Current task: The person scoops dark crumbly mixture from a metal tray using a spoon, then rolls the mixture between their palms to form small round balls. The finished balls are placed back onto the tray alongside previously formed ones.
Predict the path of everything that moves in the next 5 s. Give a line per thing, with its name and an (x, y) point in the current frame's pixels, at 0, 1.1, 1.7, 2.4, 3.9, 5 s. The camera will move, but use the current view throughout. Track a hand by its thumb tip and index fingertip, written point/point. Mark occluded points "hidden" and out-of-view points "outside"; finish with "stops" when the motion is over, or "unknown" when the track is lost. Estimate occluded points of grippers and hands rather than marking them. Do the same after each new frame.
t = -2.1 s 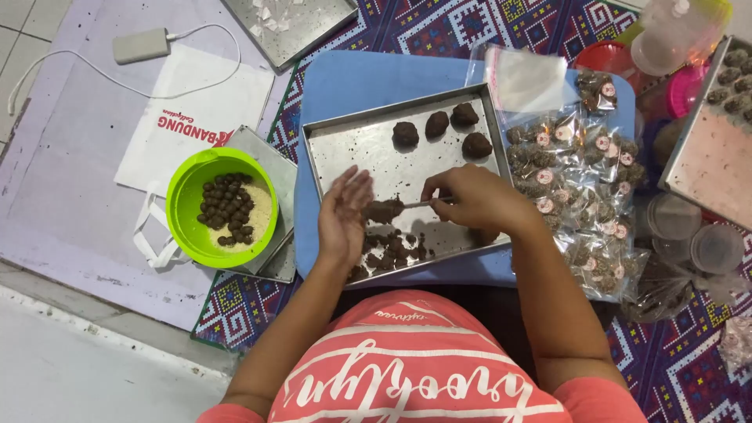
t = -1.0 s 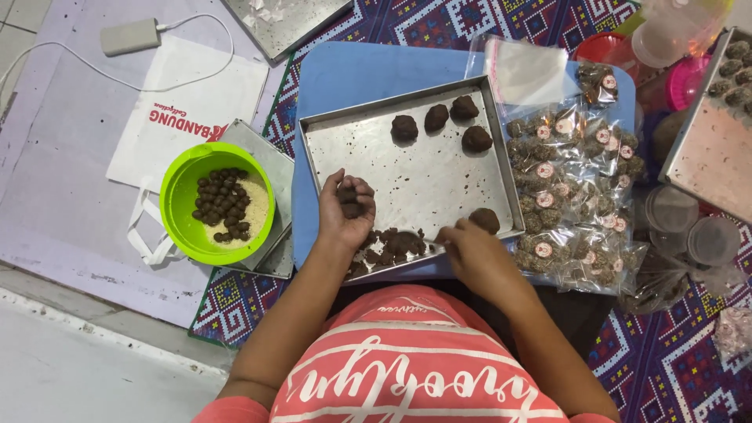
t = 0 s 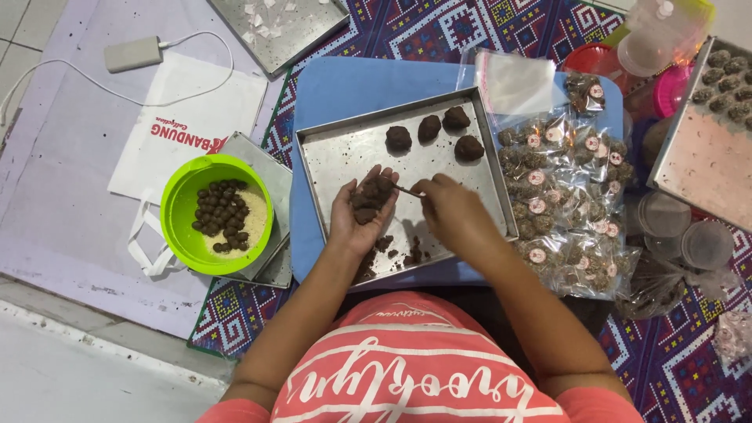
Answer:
metal spoon: (404, 190) (387, 259) (413, 227) (395, 190) (492, 212) (492, 212)
dark chocolate dough ball: (369, 200) (348, 188) (344, 190) (362, 193) (403, 205) (408, 208)
left hand: (357, 181)/(378, 168) (340, 168)/(355, 154) (336, 172)/(351, 158) (353, 173)/(366, 163) (405, 184)/(392, 185) (369, 195)/(362, 167)
right hand: (428, 203)/(414, 195) (408, 260)/(394, 264) (435, 227)/(421, 227) (419, 213)/(401, 194) (410, 178)/(389, 176) (410, 175)/(398, 188)

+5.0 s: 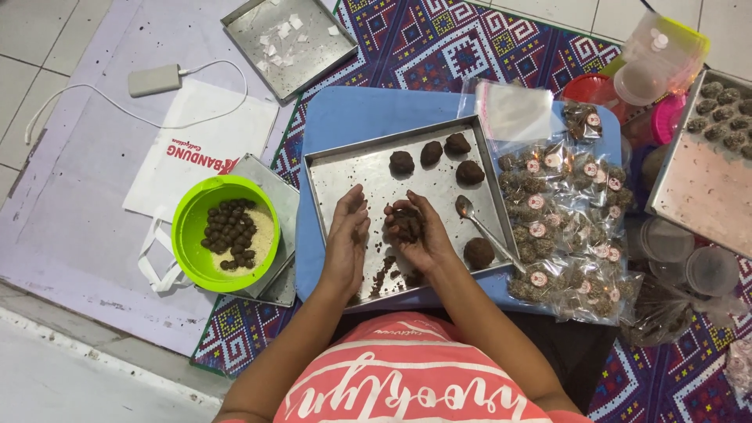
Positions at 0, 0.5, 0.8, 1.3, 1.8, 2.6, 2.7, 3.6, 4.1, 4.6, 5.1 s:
dark chocolate dough ball: (404, 224) (401, 229) (404, 228) (412, 230) (405, 227) (407, 230) (413, 231) (408, 228) (414, 235) (420, 226) (415, 212)
right hand: (406, 193)/(394, 205) (391, 212)/(393, 212) (396, 209)/(399, 211) (410, 196)/(420, 222) (415, 206)/(394, 212) (409, 199)/(401, 216) (414, 192)/(405, 221) (406, 209)/(399, 205) (409, 201)/(421, 231) (418, 193)/(418, 216) (408, 221)/(408, 196)

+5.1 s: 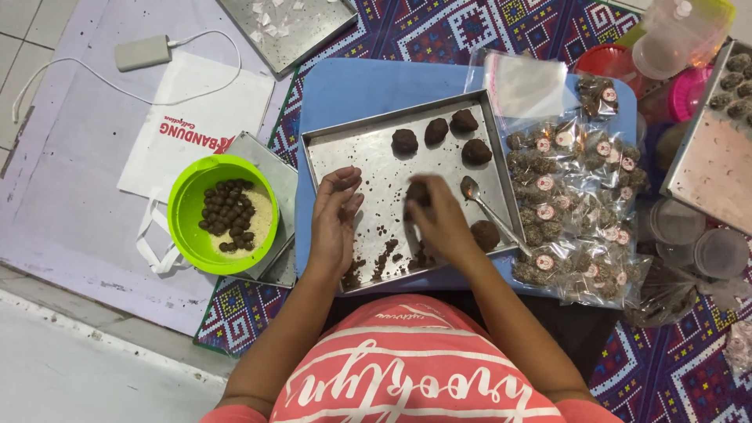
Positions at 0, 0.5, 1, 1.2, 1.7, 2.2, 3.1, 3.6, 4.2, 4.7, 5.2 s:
dark chocolate dough ball: (417, 195) (405, 218) (392, 200) (370, 248) (365, 216) (352, 155) (372, 241) (356, 175) (355, 264) (414, 193) (388, 243)
left hand: (351, 192)/(353, 170) (346, 190)/(347, 167) (343, 190)/(345, 166) (338, 187)/(338, 163) (335, 188)/(333, 163) (333, 187)/(332, 161) (325, 186)/(324, 159) (331, 189)/(329, 164) (338, 188)/(337, 161) (346, 219)/(348, 193) (346, 221)/(348, 197)
right hand: (410, 205)/(410, 178) (402, 240)/(388, 217) (386, 209)/(375, 191) (379, 257)/(356, 246) (353, 216)/(349, 200) (349, 162)/(333, 147) (373, 253)/(352, 238) (351, 184)/(341, 164) (360, 273)/(344, 256) (410, 194)/(399, 176) (390, 246)/(370, 232)

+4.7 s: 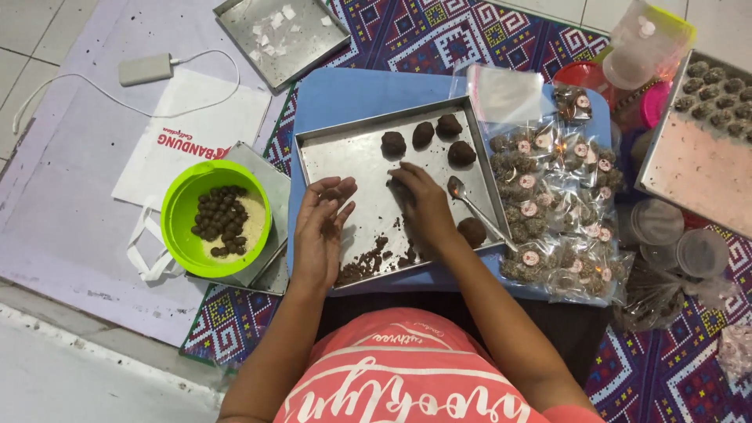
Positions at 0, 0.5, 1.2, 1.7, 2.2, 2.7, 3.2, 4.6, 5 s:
dark chocolate dough ball: (401, 188) (376, 236) (411, 231) (405, 241) (380, 249) (373, 240) (413, 242) (356, 255) (398, 195)
left hand: (335, 204)/(337, 181) (335, 207)/(337, 186) (334, 209)/(336, 187) (330, 208)/(333, 187) (326, 207)/(327, 185) (317, 205)/(318, 183) stops
right hand: (397, 189)/(387, 172) (378, 239)/(359, 224) (417, 241)/(407, 220) (399, 250)/(402, 235) (374, 258)/(377, 243) (368, 248)/(365, 234) (427, 255)/(412, 233) (358, 263)/(349, 250) (397, 202)/(394, 178)

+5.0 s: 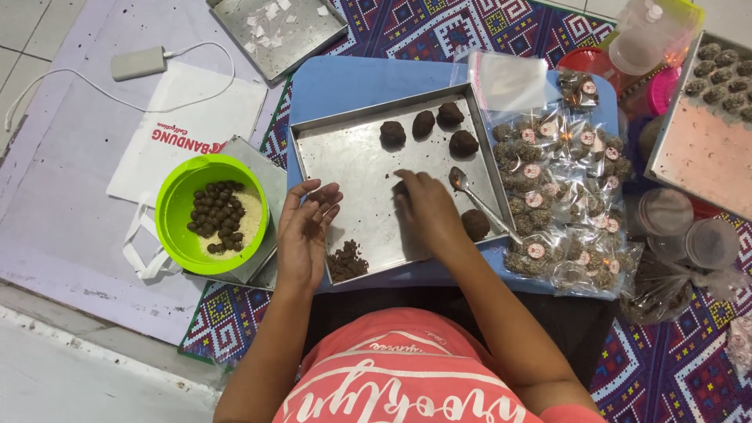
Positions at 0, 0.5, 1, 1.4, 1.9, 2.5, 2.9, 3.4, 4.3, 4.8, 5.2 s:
metal spoon: (479, 202) (479, 202) (479, 202) (479, 202) (479, 202) (479, 202) (479, 202) (479, 202) (479, 202) (492, 229) (487, 234)
rectangular metal tray with dough balls: (399, 184) (399, 184) (399, 184) (399, 184) (399, 184) (399, 184) (399, 184) (397, 186) (400, 205) (408, 210) (409, 210)
dark chocolate dough ball: (402, 190) (396, 188) (397, 188) (397, 190) (398, 191) (401, 194) (408, 184) (378, 166) stops
left hand: (315, 205)/(316, 184) (440, 289)/(429, 238) (439, 282)/(443, 257) (438, 276)/(435, 256) (436, 276)/(433, 260) (436, 275)/(429, 263) (383, 236)/(378, 220) (310, 208)/(297, 198) (311, 217)/(306, 197) (316, 221)/(311, 202) (318, 225)/(313, 202)
right hand: (401, 197)/(398, 173) (391, 193)/(396, 182) (391, 191)/(395, 181) (390, 193)/(395, 183) (392, 195)/(398, 182) (394, 200)/(399, 185) (405, 183)/(406, 166) (488, 165)/(491, 157) (503, 234)/(502, 219) (491, 237)/(493, 237) (486, 243)/(488, 246)

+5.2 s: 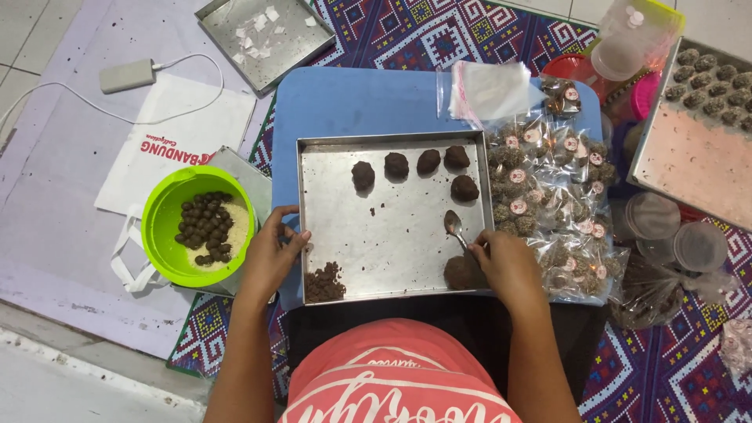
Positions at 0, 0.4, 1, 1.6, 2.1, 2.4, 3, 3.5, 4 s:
metal spoon: (463, 242) (463, 243) (405, 222) (336, 268) (328, 277) (328, 280) (345, 259) (345, 243) (374, 228)
pile of dark chocolate crumbs: (323, 283) (323, 283) (323, 283) (323, 283) (321, 288) (321, 290) (331, 260) (333, 235) (331, 231)
left hand: (303, 233)/(298, 211) (304, 232)/(298, 211) (305, 233)/(299, 211) (305, 233)/(298, 211) (305, 232)/(299, 211) (305, 232)/(298, 211) (268, 214)/(282, 193) (329, 202)/(353, 177) (331, 199)/(351, 178)
right hand: (474, 248)/(476, 251) (473, 246)/(474, 248) (422, 223)/(425, 223) (369, 273)/(356, 262) (366, 279)/(353, 275) (369, 285)/(352, 279) (373, 246)/(372, 246) (384, 243)/(377, 244) (399, 225)/(396, 221)

